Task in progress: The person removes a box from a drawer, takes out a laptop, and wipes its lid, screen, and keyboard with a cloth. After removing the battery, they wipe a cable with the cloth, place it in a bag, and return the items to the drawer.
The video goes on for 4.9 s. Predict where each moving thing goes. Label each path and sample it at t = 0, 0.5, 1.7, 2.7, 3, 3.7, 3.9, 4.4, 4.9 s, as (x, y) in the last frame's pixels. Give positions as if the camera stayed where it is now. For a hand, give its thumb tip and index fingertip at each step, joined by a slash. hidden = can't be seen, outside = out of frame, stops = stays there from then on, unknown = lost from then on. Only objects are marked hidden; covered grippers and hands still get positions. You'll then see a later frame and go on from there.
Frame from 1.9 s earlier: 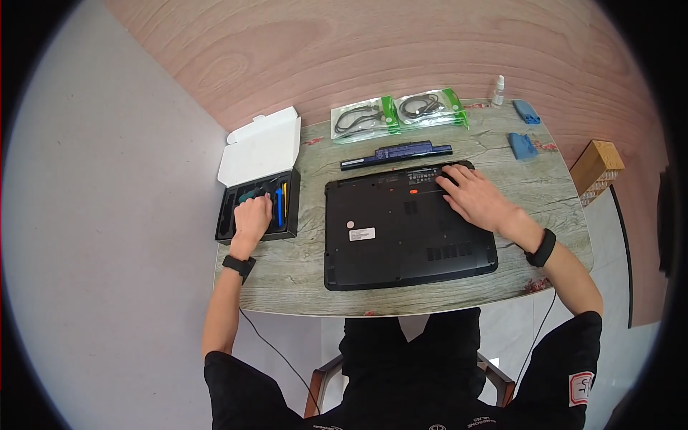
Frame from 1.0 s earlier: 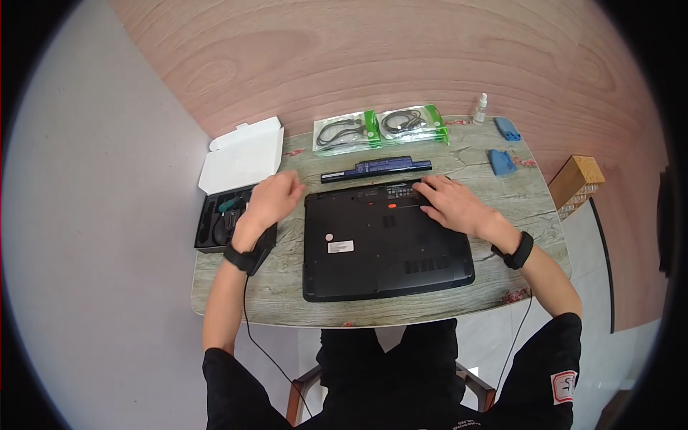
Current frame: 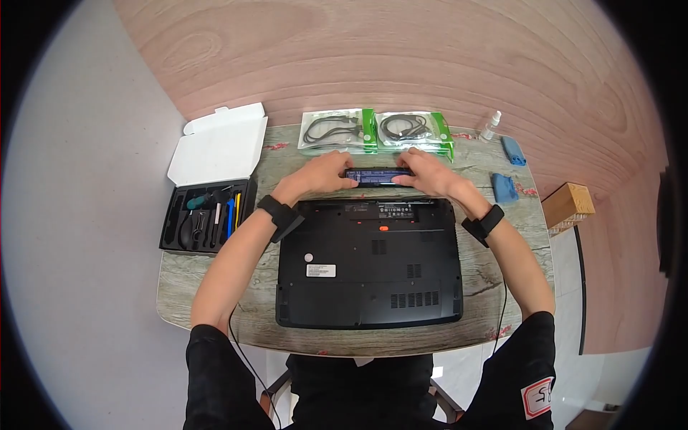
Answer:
black and blue laptop battery: (373, 177) (374, 178) (379, 194) (378, 202) (378, 203) (379, 204) (380, 204) (379, 193) (380, 192)
left hand: (355, 186)/(347, 167) (355, 191)/(349, 167) (352, 204)/(347, 193) (352, 210)/(346, 190) (353, 210)/(347, 193) (353, 213)/(349, 197) (354, 214)/(350, 196) (357, 204)/(338, 199) (352, 200)/(344, 192)
right hand: (395, 181)/(402, 165) (394, 189)/(403, 165) (407, 204)/(414, 179) (408, 207)/(414, 191) (408, 209)/(414, 193) (410, 211)/(411, 194) (409, 210)/(410, 196) (406, 202)/(408, 181) (408, 200)/(412, 181)

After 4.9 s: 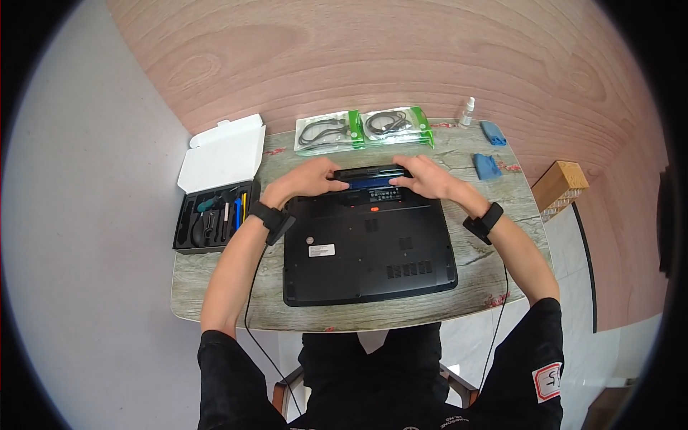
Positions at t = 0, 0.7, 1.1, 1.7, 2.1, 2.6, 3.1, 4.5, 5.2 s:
black and blue laptop battery: (367, 176) (368, 181) (366, 182) (368, 185) (367, 188) (366, 182) (366, 187) (358, 194) (369, 194)
left hand: (344, 187)/(337, 182) (347, 191)/(336, 182) (347, 191)/(340, 181) (346, 197)/(342, 183) (347, 196)/(344, 184) (344, 187)/(330, 189) (342, 194)/(340, 185) (301, 196)/(301, 193) (354, 208)/(340, 190)
right hand: (392, 181)/(394, 165) (394, 185)/(396, 170) (395, 186)/(396, 170) (394, 191)/(397, 179) (394, 192)/(398, 181) (395, 184)/(399, 171) (396, 191)/(401, 179) (393, 193)/(394, 181) (391, 199)/(395, 183)

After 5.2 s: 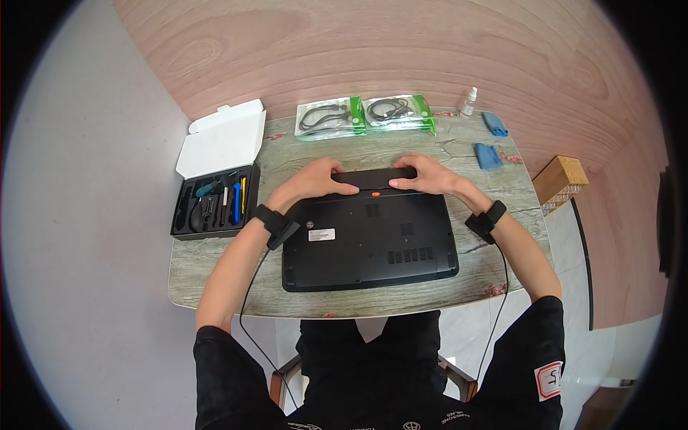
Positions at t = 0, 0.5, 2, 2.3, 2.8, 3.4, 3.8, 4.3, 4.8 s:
left hand: (355, 193)/(341, 175) (357, 191)/(341, 175) (360, 188)/(337, 177) (359, 187)/(335, 169) (286, 207)/(282, 196) (278, 219)/(287, 209) (282, 221)/(285, 210) (307, 247)/(286, 221) (305, 268)/(286, 229)
right hand: (392, 184)/(396, 169) (391, 184)/(396, 169) (389, 180)/(397, 168) (392, 178)/(398, 165) (436, 204)/(442, 185) (445, 202)/(445, 189) (443, 204)/(444, 190) (437, 231)/(449, 206) (434, 260)/(453, 220)

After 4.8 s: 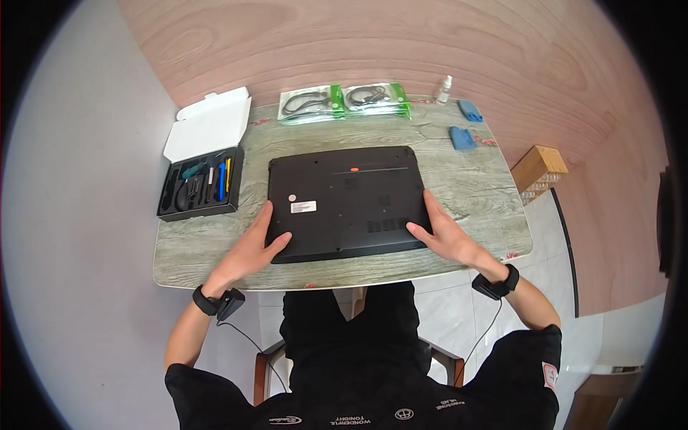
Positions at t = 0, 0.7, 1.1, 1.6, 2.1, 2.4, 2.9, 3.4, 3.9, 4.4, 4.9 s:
black Acer laptop: (346, 203) (345, 204) (343, 202) (340, 200) (343, 201) (344, 196) (340, 191) (340, 186) (334, 179) (334, 162) (244, 131)
left hand: (287, 237)/(269, 202) (276, 208)/(265, 200) (294, 213)/(261, 229) (292, 210)/(261, 230) (297, 213)/(263, 230) (294, 210)/(261, 232) (289, 204)/(266, 232) (285, 207)/(261, 208) (378, 240)/(351, 172) (362, 196)/(361, 132) (252, 125)/(243, 95)
right hand: (411, 227)/(428, 191) (427, 191)/(432, 183) (411, 198)/(433, 224) (410, 194)/(435, 217) (413, 195)/(436, 221) (424, 182)/(436, 207) (416, 154)/(434, 187) (413, 153)/(432, 144) (401, 138)/(425, 121) (377, 106)/(410, 89) (289, 111)/(290, 118)

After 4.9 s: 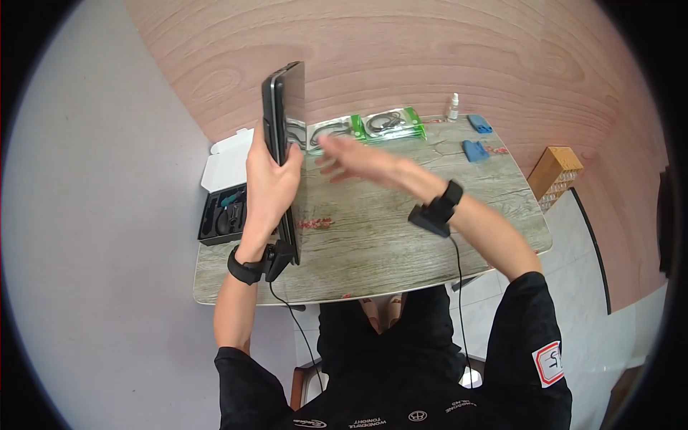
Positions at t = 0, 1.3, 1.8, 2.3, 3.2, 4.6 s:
black Acer laptop: (286, 150) (282, 112) (344, 112) (374, 186) (375, 197) (375, 203)
left hand: (292, 145)/(283, 122) (208, 110)/(216, 102) (175, 135)/(240, 107) (293, 192)/(313, 195) (301, 205)/(318, 206) (302, 212)/(308, 207)
right hand: (320, 134)/(320, 144) (390, 99)/(357, 115) (447, 82)/(430, 90) (443, 153)/(425, 164) (443, 163)/(421, 180) (448, 176)/(431, 182)

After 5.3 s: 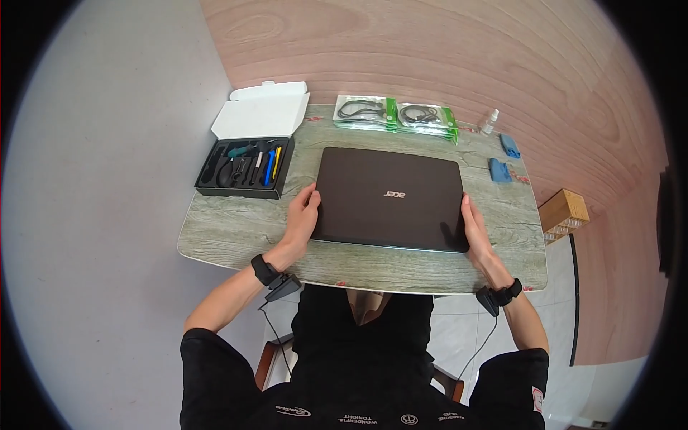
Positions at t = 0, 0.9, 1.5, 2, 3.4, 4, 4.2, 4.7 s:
cleaning kit box: (247, 160) (245, 156) (232, 155) (223, 158) (236, 179) (312, 138) (385, 157) (414, 186)
left hand: (317, 191)/(321, 185) (213, 178)/(203, 169) (205, 179)/(208, 169) (205, 193)/(211, 182) (202, 187)/(210, 199) (222, 153)/(236, 164) (301, 153)/(306, 164) (345, 177)/(342, 190)
right hand: (466, 197)/(455, 194) (318, 135)/(329, 123) (301, 102)/(299, 113) (313, 97)/(299, 124) (266, 182)/(299, 170) (333, 137)/(345, 130) (417, 153)/(413, 152) (443, 185)/(445, 182)

